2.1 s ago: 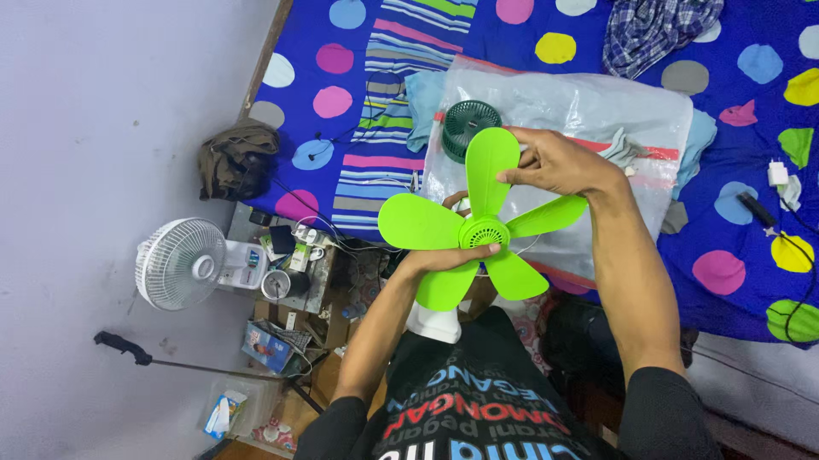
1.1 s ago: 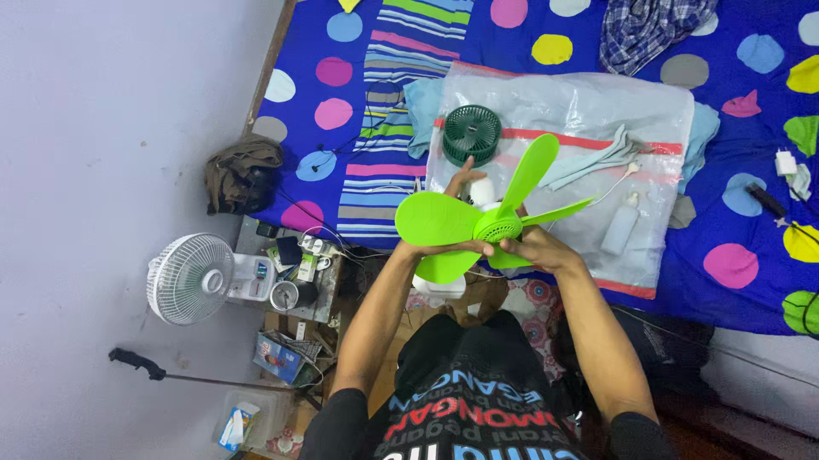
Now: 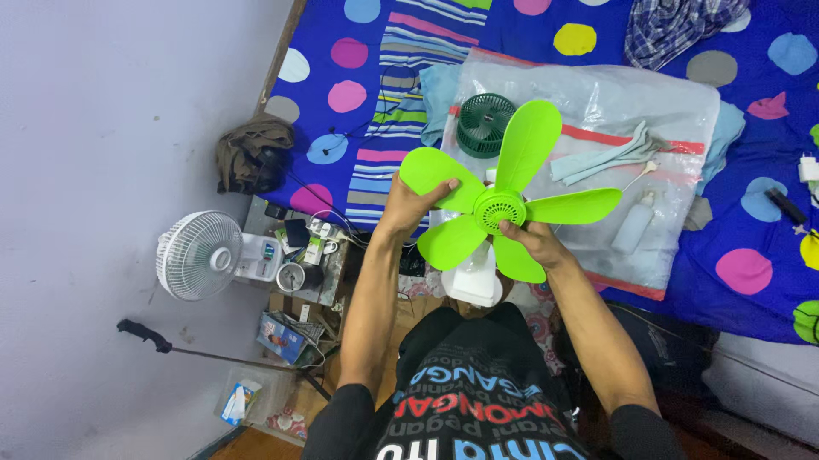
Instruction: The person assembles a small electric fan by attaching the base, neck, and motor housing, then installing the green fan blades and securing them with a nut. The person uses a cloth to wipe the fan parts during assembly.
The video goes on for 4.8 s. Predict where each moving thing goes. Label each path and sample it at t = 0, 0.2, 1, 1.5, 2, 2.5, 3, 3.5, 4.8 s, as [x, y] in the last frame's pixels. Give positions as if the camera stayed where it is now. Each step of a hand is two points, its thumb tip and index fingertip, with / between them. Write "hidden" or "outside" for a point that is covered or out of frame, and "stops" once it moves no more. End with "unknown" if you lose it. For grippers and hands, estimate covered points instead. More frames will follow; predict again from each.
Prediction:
small fan with green blades and white clip base: [494, 215] [497, 207] [575, 137] [584, 108] [550, 82] [538, 108] [545, 110] [534, 118] [573, 116]
translucent white spray bottle: [633, 224] [633, 224] [633, 224] [633, 224] [633, 224] [633, 224] [633, 224] [645, 224] [677, 248]
white power cord with plug: [636, 178] [636, 178] [636, 178] [636, 178] [636, 178] [636, 178] [636, 178] [636, 178] [612, 241]
left hand: [453, 183]/[447, 172] [437, 186]/[440, 178] [530, 229]/[530, 199] [558, 186]/[543, 178] [555, 131]/[554, 140] [541, 147]/[544, 155] [538, 172]/[531, 140] [507, 182]/[478, 195] [600, 267]/[610, 235]
right hand: [498, 223]/[492, 189] [500, 218]/[498, 183] [590, 131]/[558, 118] [591, 85]/[559, 93] [615, 173]/[623, 172] [602, 178]/[627, 154] [602, 188]/[612, 170] [620, 220]/[665, 210] [667, 263]/[682, 219]

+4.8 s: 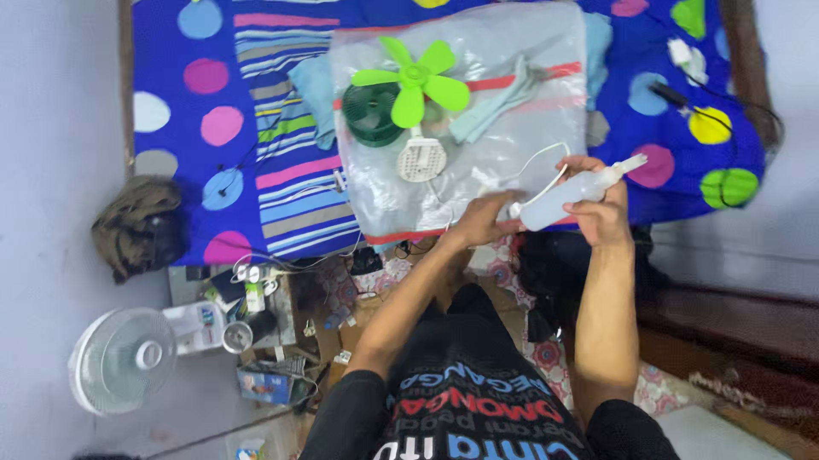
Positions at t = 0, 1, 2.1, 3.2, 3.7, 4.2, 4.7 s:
translucent white spray bottle: [572, 195] [653, 255] [537, 223] [515, 258] [548, 197] [554, 160] [554, 160]
pale blue-green wiping cloth: [496, 105] [496, 105] [496, 105] [496, 105] [496, 105] [496, 105] [522, 81]
white power cord with plug: [531, 192] [589, 155] [510, 150] [531, 142] [496, 137] [463, 92] [466, 106]
left hand: [521, 228]/[520, 194] [584, 163]/[597, 137] [513, 119]/[510, 126] [513, 154]/[520, 149] [473, 133]/[473, 120] [445, 108]/[441, 104] [451, 123]/[447, 117]
right hand: [569, 212]/[570, 164] [625, 230]/[682, 190] [558, 182]/[552, 182] [504, 240]/[522, 211] [541, 189]/[579, 152] [554, 111]/[576, 84] [536, 66]/[542, 55]

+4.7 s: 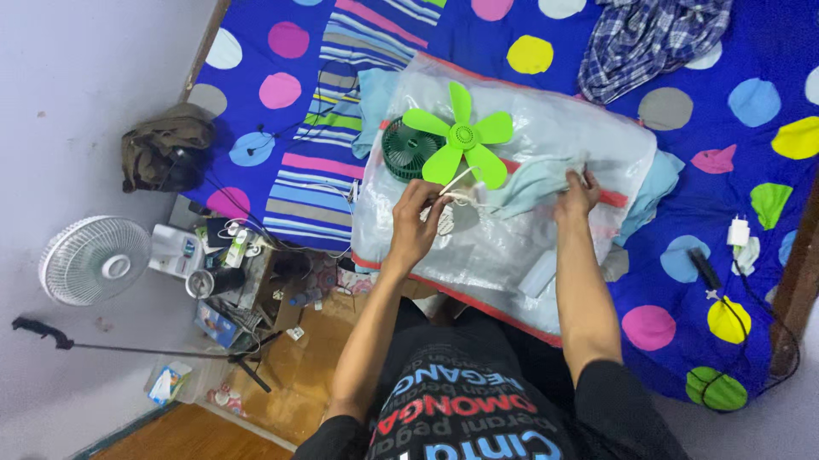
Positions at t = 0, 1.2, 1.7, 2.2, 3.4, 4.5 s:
pale blue-green wiping cloth: [535, 183] [426, 251] [416, 300] [440, 294] [526, 226] hidden
white power cord with plug: [458, 195] [430, 188] [419, 207] [470, 246] [461, 184] [488, 196]
left hand: [445, 197]/[443, 190] [411, 196]/[413, 195] [409, 233]/[409, 228] [448, 258]/[454, 252] [442, 168]/[445, 163] [429, 202]/[430, 197]
right hand: [566, 165]/[577, 157] [457, 230]/[463, 215] [491, 274]/[495, 243] [484, 251]/[487, 256] [581, 183]/[553, 182] [459, 218]/[467, 197]

